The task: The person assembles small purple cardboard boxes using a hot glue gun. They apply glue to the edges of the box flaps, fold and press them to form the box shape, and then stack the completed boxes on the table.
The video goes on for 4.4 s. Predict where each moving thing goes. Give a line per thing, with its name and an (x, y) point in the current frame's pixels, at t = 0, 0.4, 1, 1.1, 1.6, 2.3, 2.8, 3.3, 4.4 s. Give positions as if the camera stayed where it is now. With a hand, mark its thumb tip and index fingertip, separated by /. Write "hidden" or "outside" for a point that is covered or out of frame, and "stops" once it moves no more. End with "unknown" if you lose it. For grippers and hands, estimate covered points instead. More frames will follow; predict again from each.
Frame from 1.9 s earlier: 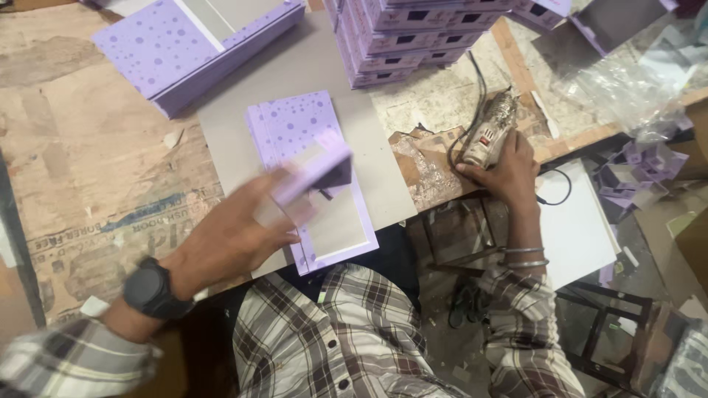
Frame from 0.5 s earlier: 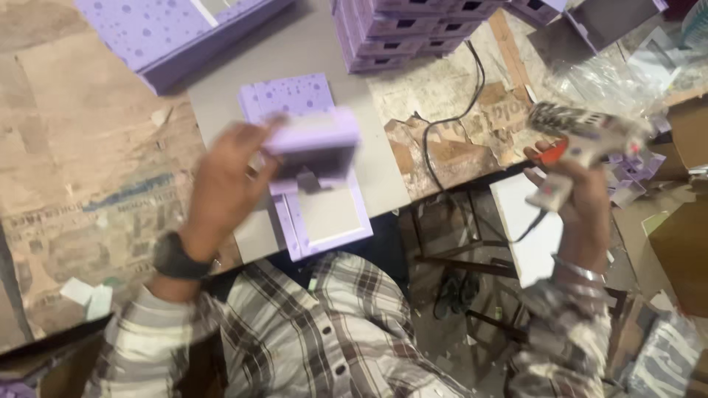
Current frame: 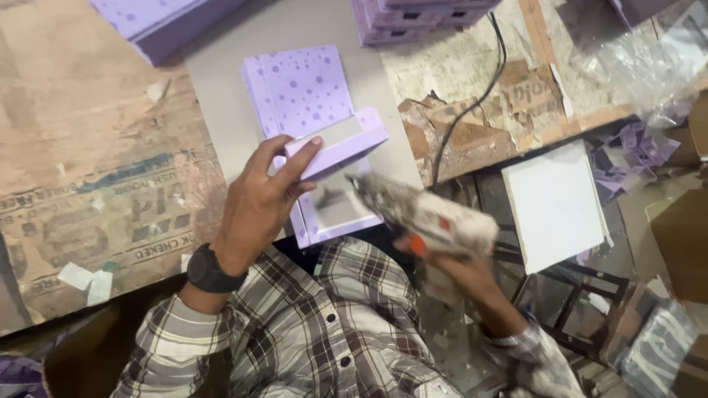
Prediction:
hot glue gun: (431, 221) (408, 186) (409, 189) (413, 191) (411, 192) (461, 222) (418, 206) (472, 216) (505, 103)
left hand: (314, 187)/(318, 140) (315, 185)/(316, 139) (315, 184)/(316, 137) (315, 183)/(316, 137) (315, 183)/(317, 137) (322, 181)/(289, 131) (323, 183)/(296, 139) (321, 183)/(297, 141) (312, 181)/(285, 144)
right hand: (430, 251)/(417, 222) (401, 211)/(384, 203) (404, 213)/(389, 209) (406, 216)/(391, 204) (401, 214)/(385, 202) (449, 247)/(429, 198) (412, 243)/(400, 228) (455, 247)/(449, 222) (498, 134)/(516, 102)

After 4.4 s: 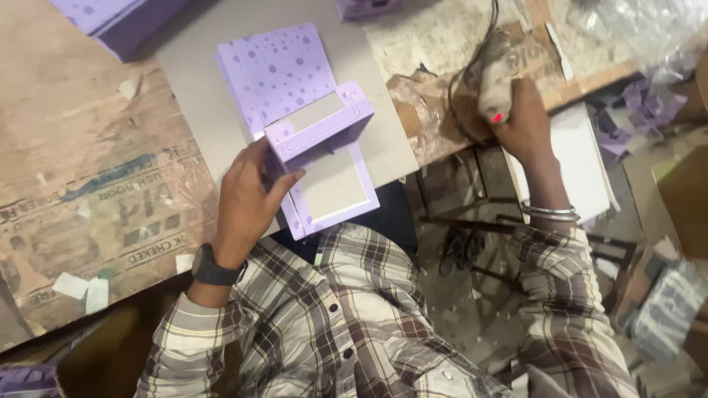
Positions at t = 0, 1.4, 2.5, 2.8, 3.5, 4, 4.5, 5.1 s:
hot glue gun: (498, 80) (477, 96) stops
purple cardboard box tray: (319, 130) (313, 111) (315, 114) (314, 115) (313, 117) (308, 114) (304, 112) (310, 111)
left hand: (300, 172)/(270, 136) (281, 151)/(254, 117) (284, 155)/(262, 119) (283, 157)/(263, 122) (283, 158)/(265, 123) (278, 157)/(258, 120) (277, 153)/(264, 120) (283, 154)/(259, 126)
right hand: (492, 113)/(509, 78) (350, 126)/(345, 79) (353, 125)/(348, 78) (350, 127)/(348, 80) (369, 116)/(345, 75) (364, 121)/(343, 78) (350, 123)/(341, 78) (456, 139)/(498, 96)

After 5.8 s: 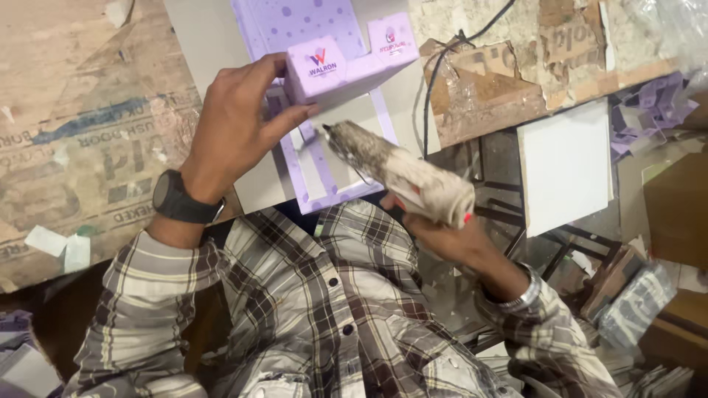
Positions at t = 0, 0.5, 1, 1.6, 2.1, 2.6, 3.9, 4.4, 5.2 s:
hot glue gun: (409, 179) (418, 223) (458, 221) (413, 203) (533, 79) stops
purple cardboard box tray: (351, 63) (347, 57) (347, 68) (342, 69) (361, 121) (352, 141) (344, 146) (350, 174) (378, 214)
purple dotted cardboard box cover: (324, 83) (324, 83) (324, 83) (324, 83) (324, 83) (340, 92) (325, 99) (329, 96) (380, 184)
left hand: (316, 110)/(295, 64) (312, 106)/(288, 59) (308, 117)/(284, 75) (306, 117)/(282, 74) (311, 143)/(314, 115) (325, 225)/(323, 161) (299, 166)/(297, 123) (350, 220)/(329, 165) (353, 231)/(354, 176)
right hand: (411, 219)/(392, 200) (412, 252)/(404, 244) (452, 249)/(447, 241) (422, 219)/(415, 208) (531, 112)/(557, 74) (399, 147)/(394, 155) (368, 152)/(364, 110) (372, 200)/(383, 153) (404, 203)/(441, 139)

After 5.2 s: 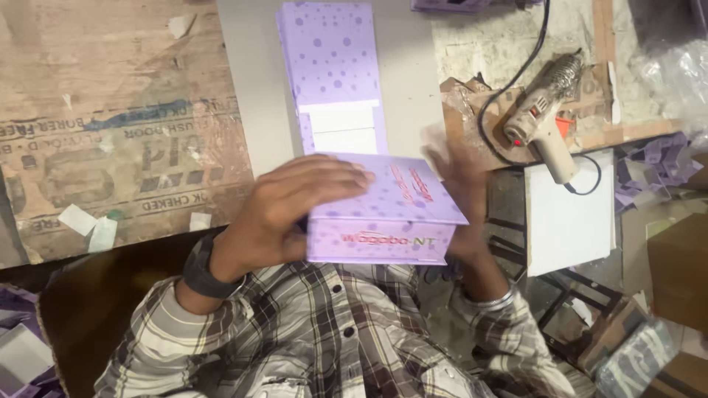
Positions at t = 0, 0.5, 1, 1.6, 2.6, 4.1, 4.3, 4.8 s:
purple cardboard box tray: (378, 227) (369, 158) (361, 166) (367, 166) (349, 160) (330, 244) (348, 193) (378, 218)
purple dotted cardboard box cover: (382, 199) (369, 142) (359, 147) (367, 148) (348, 139) (330, 217) (343, 174) (362, 195)
left hand: (354, 241)/(359, 190) (340, 190)/(339, 130) (326, 194)/(328, 141) (338, 200)/(334, 142) (332, 185)/(322, 134) (302, 246)/(300, 205) (322, 226)/(317, 166) (327, 204)/(354, 166)
right hand: (404, 219)/(442, 162) (389, 176)/(391, 127) (381, 191)/(371, 141) (374, 195)/(379, 141) (378, 190)/(388, 139) (380, 256)/(394, 206) (375, 216)/(382, 167) (466, 252)/(454, 149)

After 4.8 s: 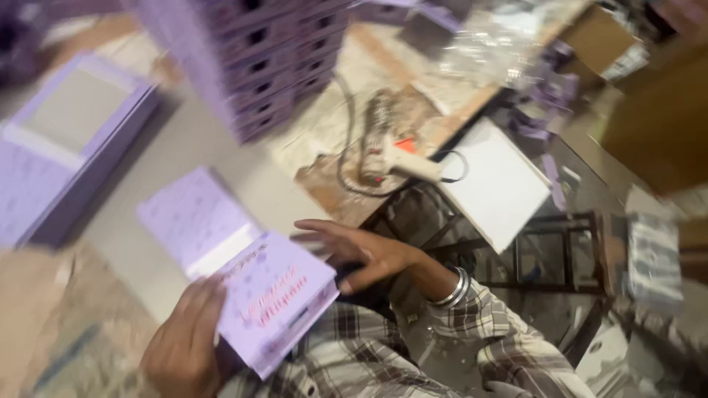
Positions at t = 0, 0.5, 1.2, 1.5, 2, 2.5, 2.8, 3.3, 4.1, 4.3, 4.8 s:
purple cardboard box tray: (277, 310) (436, 81) hidden hidden hidden hidden hidden hidden hidden hidden hidden
purple dotted cardboard box cover: (273, 294) (439, 72) hidden hidden hidden hidden hidden hidden hidden hidden hidden
purple cardboard box tray: hidden hidden hidden hidden outside outside outside (205, 260) (263, 250) (259, 250) (257, 249)
left hand: (230, 325)/(225, 287) (270, 280)/(273, 258) (82, 211)/(28, 189) outside outside outside outside (217, 251)/(178, 198) (260, 301)/(263, 286) (263, 301)/(264, 283) (265, 294)/(266, 286)
right hand: (348, 294)/(302, 224) (475, 57)/(458, 64) (346, 226)/(345, 214) (346, 247)/(342, 231) unknown

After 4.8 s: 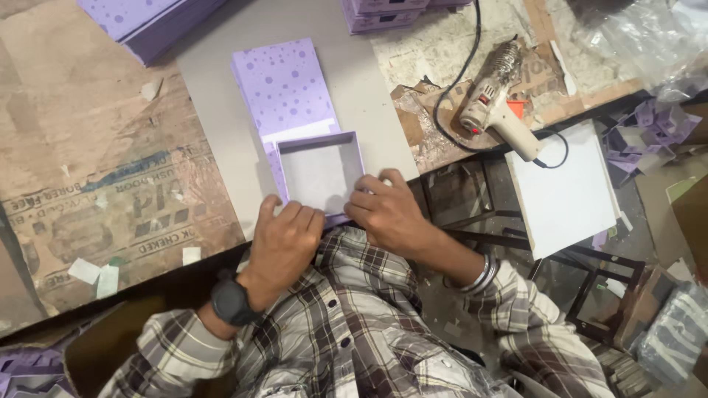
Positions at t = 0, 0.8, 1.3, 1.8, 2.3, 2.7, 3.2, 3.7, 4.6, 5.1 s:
hot glue gun: (492, 99) (492, 99) (492, 99) (498, 89) (533, 88) (546, 94) (542, 109) (528, 121) (411, 184) (403, 187)
purple cardboard box tray: (321, 177) (349, 224) (330, 191) (309, 164) (302, 149) (289, 130) (276, 146) (310, 146) (324, 123) (322, 121)
left hand: (313, 225)/(316, 217) (312, 263)/(326, 271) (296, 219)/(297, 213) (284, 175)/(272, 144) (276, 150)/(263, 129) (281, 172)/(251, 138) (299, 160)/(304, 104) (260, 160)/(285, 156) (283, 140)/(298, 135) (281, 138)/(301, 134)
right hand: (362, 219)/(351, 212) (374, 235)/(389, 244) (441, 179)/(464, 138) (487, 122)/(505, 104) (531, 99)/(519, 108) (545, 114)/(528, 105) (535, 126)/(527, 117) (523, 138)/(522, 127) (408, 215)/(395, 200) (391, 213)/(383, 211)

